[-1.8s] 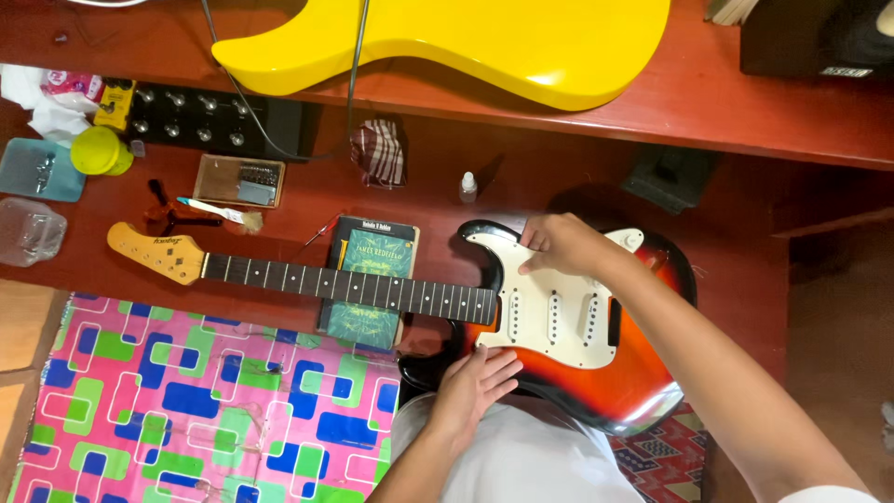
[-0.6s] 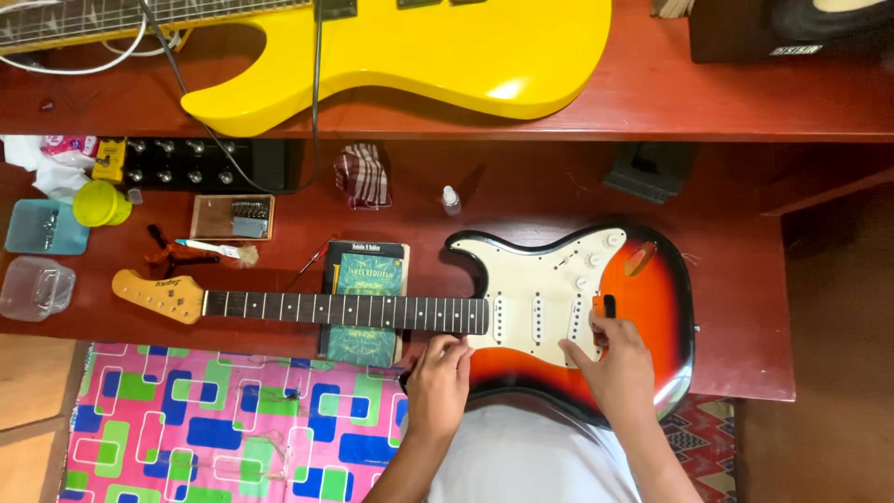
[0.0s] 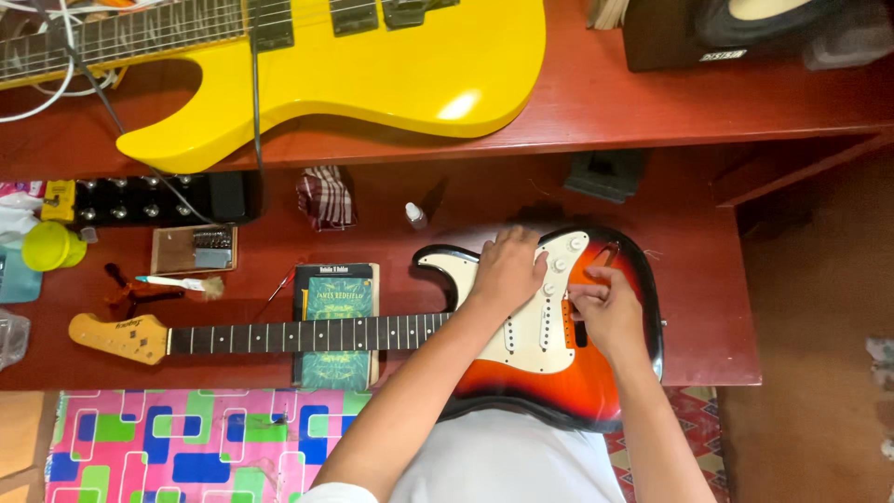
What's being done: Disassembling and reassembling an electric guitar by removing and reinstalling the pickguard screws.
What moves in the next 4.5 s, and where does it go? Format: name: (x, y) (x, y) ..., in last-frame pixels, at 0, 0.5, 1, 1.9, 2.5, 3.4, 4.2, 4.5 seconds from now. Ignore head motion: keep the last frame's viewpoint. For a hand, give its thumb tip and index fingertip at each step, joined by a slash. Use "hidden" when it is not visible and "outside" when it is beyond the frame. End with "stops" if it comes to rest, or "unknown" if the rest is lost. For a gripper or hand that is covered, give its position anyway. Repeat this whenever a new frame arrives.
left hand: (544, 257)/(536, 239) (571, 241)/(569, 232) (588, 240)/(589, 236) (539, 243)/(546, 239) (520, 272)/(527, 261) (544, 281)/(542, 262) (472, 346)/(463, 315) (428, 282)/(429, 257)
right hand: (574, 298)/(588, 273) (571, 291)/(592, 274) (575, 294)/(595, 276) (564, 284)/(581, 268) (555, 289)/(560, 272) (581, 253)/(577, 238) (539, 273)/(540, 270) (564, 266)/(570, 254)

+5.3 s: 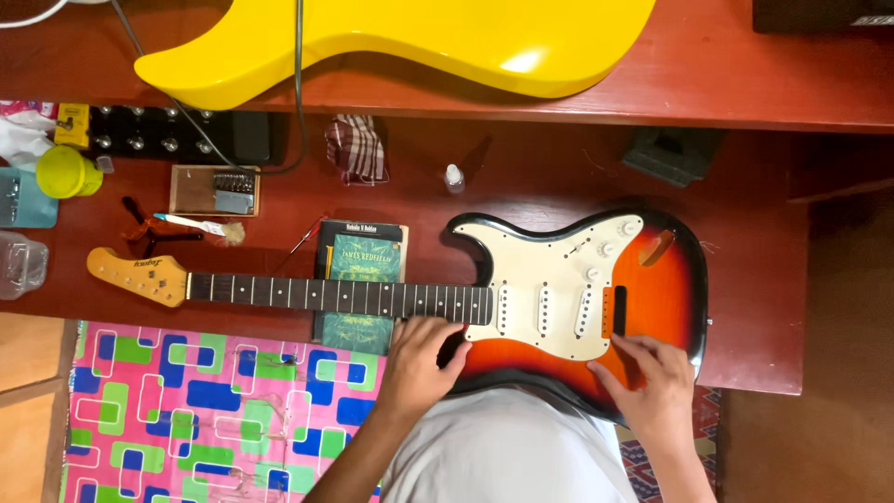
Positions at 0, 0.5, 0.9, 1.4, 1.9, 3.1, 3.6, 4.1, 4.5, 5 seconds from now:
clear plastic screw container: (20, 265) (20, 265) (20, 265) (20, 265) (20, 265) (20, 265) (20, 265) (20, 265) (35, 257) (54, 256)
left hand: (468, 347)/(462, 328) (464, 339)/(466, 331) (468, 339)/(467, 330) (468, 341)/(466, 333) (468, 340)/(465, 332) (153, 296)/(162, 294) outside/(13, 288) outside outside/(10, 268) (10, 280)/(29, 272)
right hand: (594, 368)/(615, 338) (591, 365)/(609, 340) (593, 367)/(615, 341) (592, 364)/(609, 345) (593, 363)/(612, 344) (178, 325)/(182, 307) (70, 299)/(61, 293) (9, 262)/(3, 263) (38, 268)/(38, 267) (55, 275)/(59, 269)

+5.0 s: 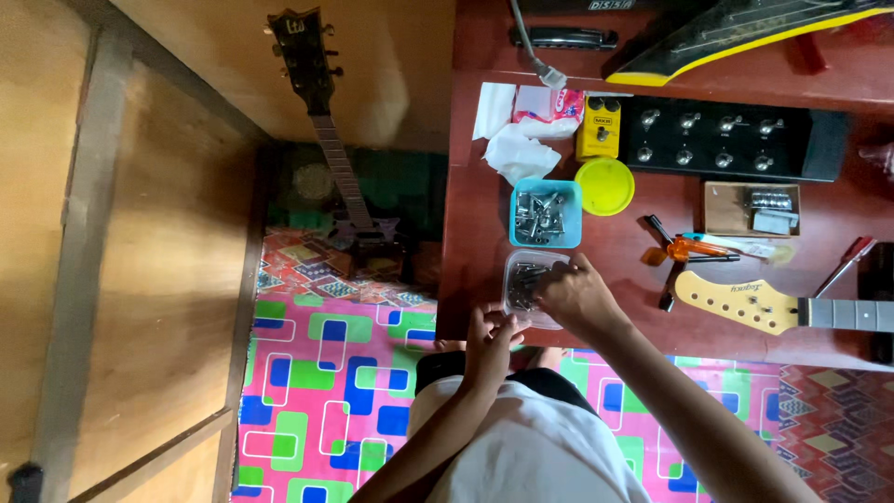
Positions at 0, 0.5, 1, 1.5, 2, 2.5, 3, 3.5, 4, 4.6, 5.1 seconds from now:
bunch of small screws: hidden hidden hidden hidden hidden hidden hidden hidden hidden (531, 328) (454, 344)
left hand: (513, 315)/(500, 305) (515, 311)/(503, 300) (512, 310)/(501, 299) (508, 310)/(500, 304) (510, 313)/(503, 313) (503, 309)/(496, 305) (490, 308)/(485, 310) (485, 306)/(497, 312) (485, 274)/(512, 249) (509, 270)/(555, 254) (432, 299)/(467, 276)
right hand: (542, 308)/(548, 301) (549, 312)/(550, 300) (536, 305)/(536, 304) (532, 309)/(526, 304) (526, 301)/(515, 307) (524, 296)/(523, 305) (530, 293)/(523, 290) (533, 288)/(525, 286) (550, 312)/(547, 285) (551, 298)/(541, 283) (546, 313)/(554, 307)

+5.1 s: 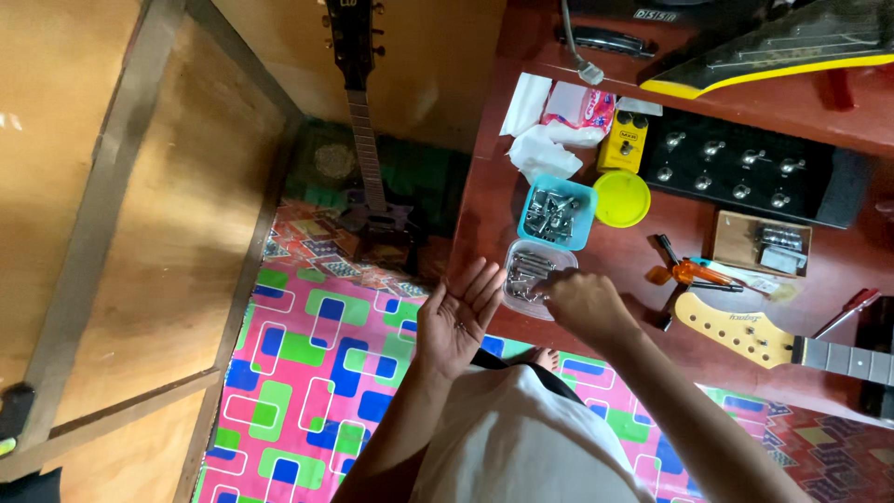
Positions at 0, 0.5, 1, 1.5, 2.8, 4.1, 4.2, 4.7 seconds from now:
red-handled screwdriver: (849, 310) (849, 310) (849, 310) (849, 310) (849, 310) outside outside outside
bunch of small screws: (458, 326) (464, 334) (478, 335) (483, 338) (541, 324) hidden hidden hidden
left hand: (444, 279)/(481, 262) (451, 286)/(488, 268) (467, 290)/(504, 272) (471, 291)/(507, 272) (542, 274)/(577, 280) (881, 328)/(867, 370) outside/(893, 360) outside
right hand: (552, 312)/(560, 307) (539, 290)/(538, 294) (533, 288)/(541, 299) (532, 279)/(536, 285) (577, 334)/(555, 324) outside outside outside

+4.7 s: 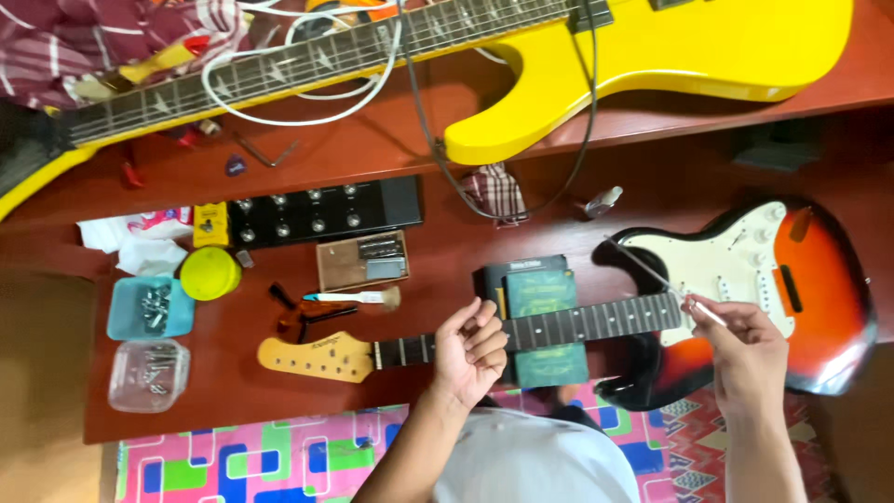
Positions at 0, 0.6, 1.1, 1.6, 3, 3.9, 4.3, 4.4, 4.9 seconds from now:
red-handled screwdriver: (673, 289) (672, 252) (468, 274) (438, 266) (438, 266) (444, 269) (447, 273) (448, 272) (456, 281)
bunch of small screws: hidden hidden hidden (444, 348) hidden (532, 283) stops
left hand: (480, 302)/(477, 325) (537, 311)/(542, 334) (460, 326)/(464, 351) (426, 310)/(447, 295) (474, 260)/(509, 239) (453, 281)/(454, 280) (456, 279)/(453, 285) (449, 281)/(459, 274) (449, 289)/(462, 277)
right hand: (694, 317)/(711, 309) (662, 260)/(663, 245) (485, 294)/(478, 285) (468, 275)/(477, 269) (495, 306)/(496, 296) (542, 291)/(533, 283) (548, 287)/(537, 277) (551, 286)/(541, 276) (613, 303)/(617, 286)

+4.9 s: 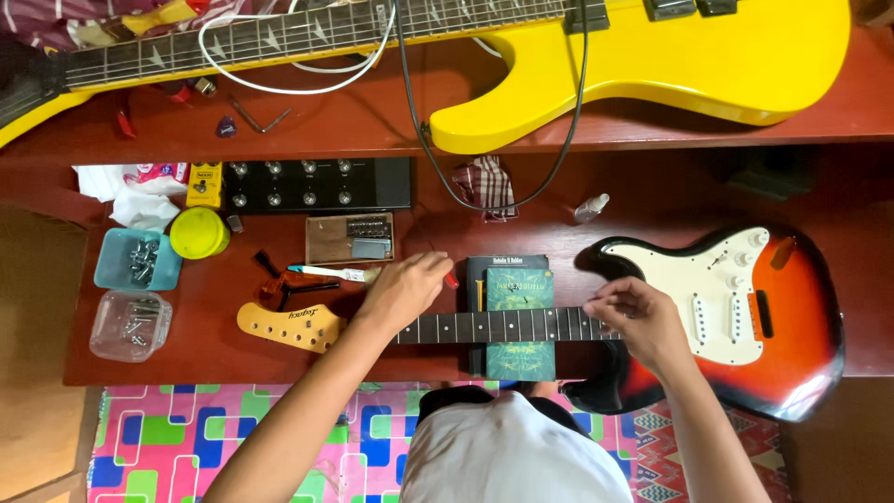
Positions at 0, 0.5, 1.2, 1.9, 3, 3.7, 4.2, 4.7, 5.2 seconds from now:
red-handled screwdriver: (443, 272) (480, 322) (795, 405) (835, 412) outside outside (881, 365) outside outside
single small screw: (590, 302) (688, 363) (779, 353) (778, 352) (783, 354) (772, 348) (774, 350) (804, 354) (842, 359)
left hand: (436, 279)/(450, 269) (480, 342)/(488, 323) (765, 409)/(784, 390) (804, 416)/(824, 399) (781, 359)/(781, 342) (771, 354)/(772, 351) (771, 354)/(772, 350) outside outside
right hand: (592, 312)/(598, 296) (691, 371)/(703, 356) (788, 357)/(811, 342) (775, 355)/(786, 350) outside/(875, 363) (886, 363)/(871, 354) (844, 361)/(863, 376) (882, 365)/(884, 381) (860, 359)/(869, 353)

